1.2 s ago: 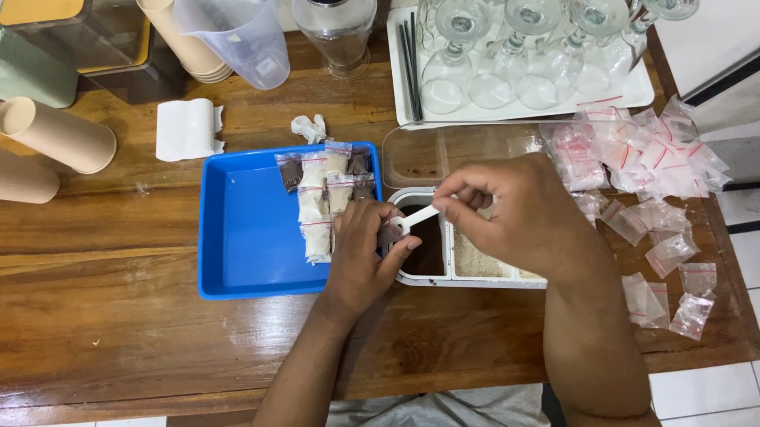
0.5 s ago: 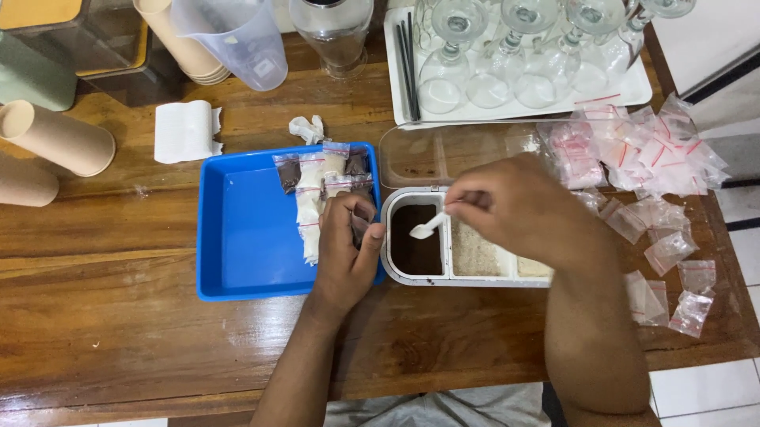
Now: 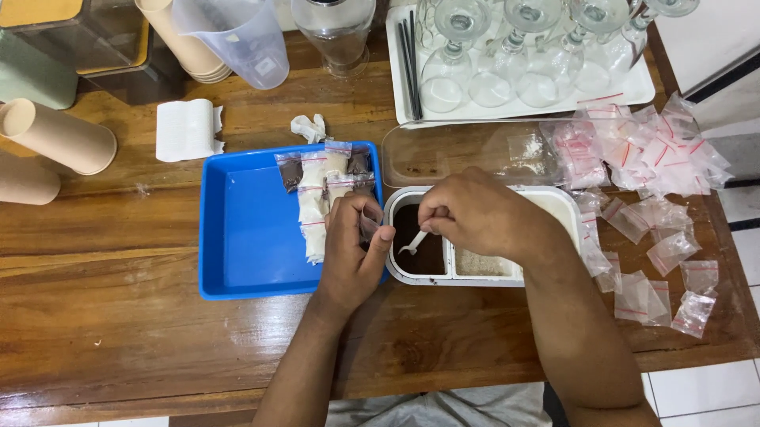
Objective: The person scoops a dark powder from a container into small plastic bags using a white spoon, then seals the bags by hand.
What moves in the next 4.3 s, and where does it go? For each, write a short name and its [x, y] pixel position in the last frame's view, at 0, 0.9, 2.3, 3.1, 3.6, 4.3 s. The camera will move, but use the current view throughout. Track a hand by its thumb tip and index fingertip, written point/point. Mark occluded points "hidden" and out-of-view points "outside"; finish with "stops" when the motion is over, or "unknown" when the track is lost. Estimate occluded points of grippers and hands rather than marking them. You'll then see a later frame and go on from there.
small white plastic spoon: [420, 237] [447, 213] [433, 208] [418, 218] [424, 214] [437, 238]
small clear zip bag with dark powder: [369, 229] [381, 227] [394, 228] [394, 230] [386, 231] [380, 225]
left hand: [393, 225]/[379, 217] [407, 231]/[392, 213] [417, 240]/[400, 211] [430, 248]/[405, 222] [409, 230]/[396, 221] [404, 226]/[386, 215]
right hand: [428, 220]/[430, 232] [458, 196]/[462, 204] [465, 185]/[456, 191] [432, 212]/[436, 212] [459, 210]/[456, 205] [443, 221]/[453, 231]

